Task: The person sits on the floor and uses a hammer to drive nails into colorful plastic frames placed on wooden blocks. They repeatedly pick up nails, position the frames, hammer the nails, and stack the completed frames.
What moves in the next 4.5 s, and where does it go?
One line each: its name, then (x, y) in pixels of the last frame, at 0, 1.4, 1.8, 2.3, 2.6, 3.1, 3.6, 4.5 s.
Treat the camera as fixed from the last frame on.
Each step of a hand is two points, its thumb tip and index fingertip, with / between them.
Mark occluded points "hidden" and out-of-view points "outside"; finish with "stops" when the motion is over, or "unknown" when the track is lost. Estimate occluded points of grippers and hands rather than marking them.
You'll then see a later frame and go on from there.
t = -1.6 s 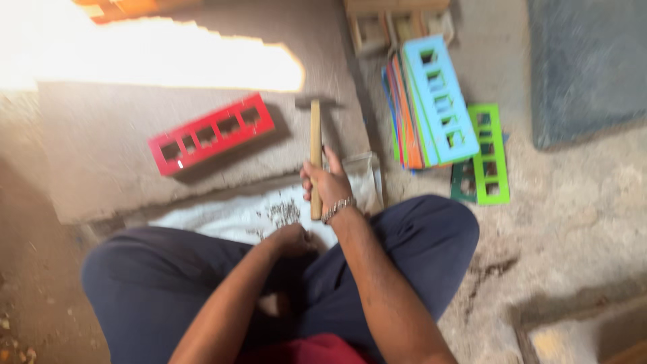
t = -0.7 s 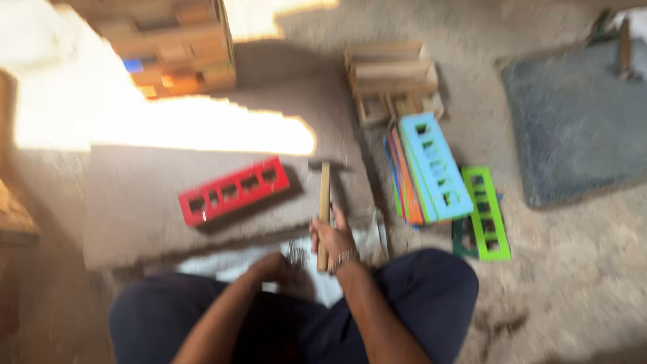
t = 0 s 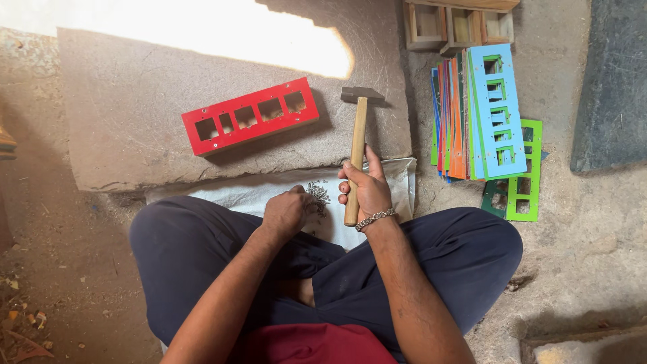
wooden-handled hammer: (358, 145) (360, 153) (340, 133) (329, 124) (329, 126) (333, 118) (331, 120) (345, 95)
left hand: (315, 210)/(312, 205) (289, 93)/(290, 98) (296, 94)/(296, 98) (296, 95)/(286, 80) (298, 96)/(278, 77) (297, 96)/(275, 76) (297, 96)/(274, 75) (285, 95)/(267, 68)
right hand: (347, 164)/(358, 143) (347, 174)/(364, 153) (337, 180)/(357, 144) (335, 176)/(344, 137) (336, 176)/(344, 137) (337, 171)/(346, 133) (336, 172)/(345, 134) (349, 157)/(365, 121)

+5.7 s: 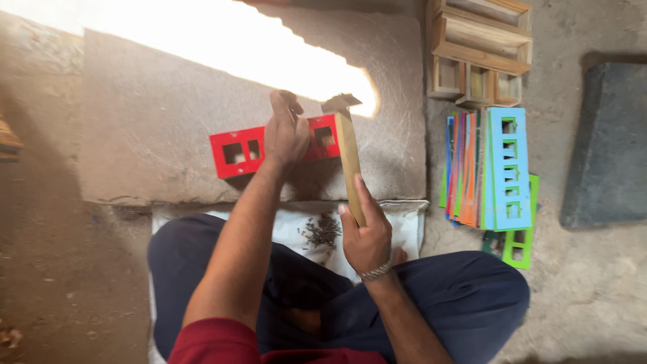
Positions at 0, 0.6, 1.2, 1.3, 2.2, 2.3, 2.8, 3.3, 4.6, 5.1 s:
wooden-handled hammer: (348, 154) (372, 190) (372, 188) (374, 189) (384, 191) (385, 192) (387, 193) (388, 192) (294, 168) (292, 157)
left hand: (299, 120)/(291, 100) (326, 235)/(326, 220) (328, 230)/(322, 228) (329, 229)/(323, 227) (229, 139)/(230, 131) (230, 135)/(232, 128) (232, 129)/(238, 127) (244, 128)/(242, 133) (252, 133)/(241, 114) (251, 133)/(230, 112)
right hand: (345, 208)/(364, 179) (361, 209)/(376, 190) (360, 206)/(377, 187) (362, 206)/(378, 187) (370, 212)/(384, 189) (371, 213)/(385, 189) (373, 215)/(386, 190) (373, 217)/(391, 192) (307, 216)/(308, 177) (304, 210)/(306, 172)

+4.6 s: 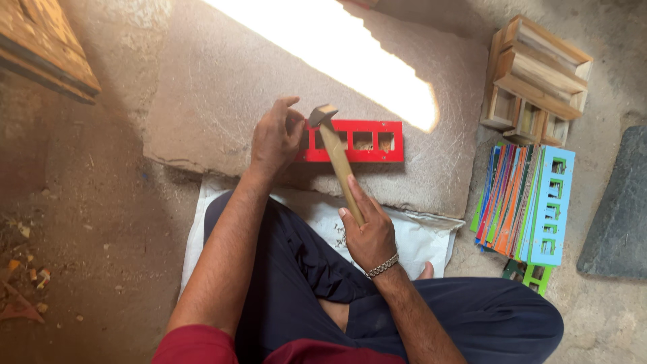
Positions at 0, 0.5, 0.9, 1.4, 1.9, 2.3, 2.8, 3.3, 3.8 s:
wooden-handled hammer: (340, 163) (341, 152) (342, 161) (384, 140) (329, 158) (391, 185) (392, 203) stops
wooden box with red faceplate: (342, 142) (342, 142) (342, 142) (341, 141) (341, 141) (341, 142) (324, 116) (316, 124) (335, 123)
left hand: (300, 122)/(295, 101) (300, 122)/(287, 96) (299, 122)/(284, 94) (282, 122)/(275, 101) (282, 120)/(275, 102) (294, 123)/(282, 103) (311, 155)/(296, 129) (318, 176)/(272, 135) (306, 176)/(285, 132)
right hand: (342, 212)/(352, 175) (342, 205)/(353, 170) (343, 207)/(355, 169) (361, 195)/(361, 183) (339, 198)/(348, 167) (374, 232)/(400, 202) (377, 219)/(398, 202) stops

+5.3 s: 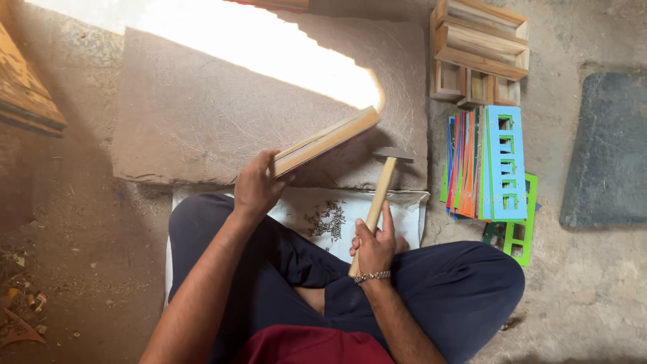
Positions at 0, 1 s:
wooden-handled hammer: (378, 200) (348, 170)
left hand: (292, 173)/(276, 147) (293, 158)/(279, 136)
right hand: (357, 221)/(385, 201) (343, 220)/(359, 195)

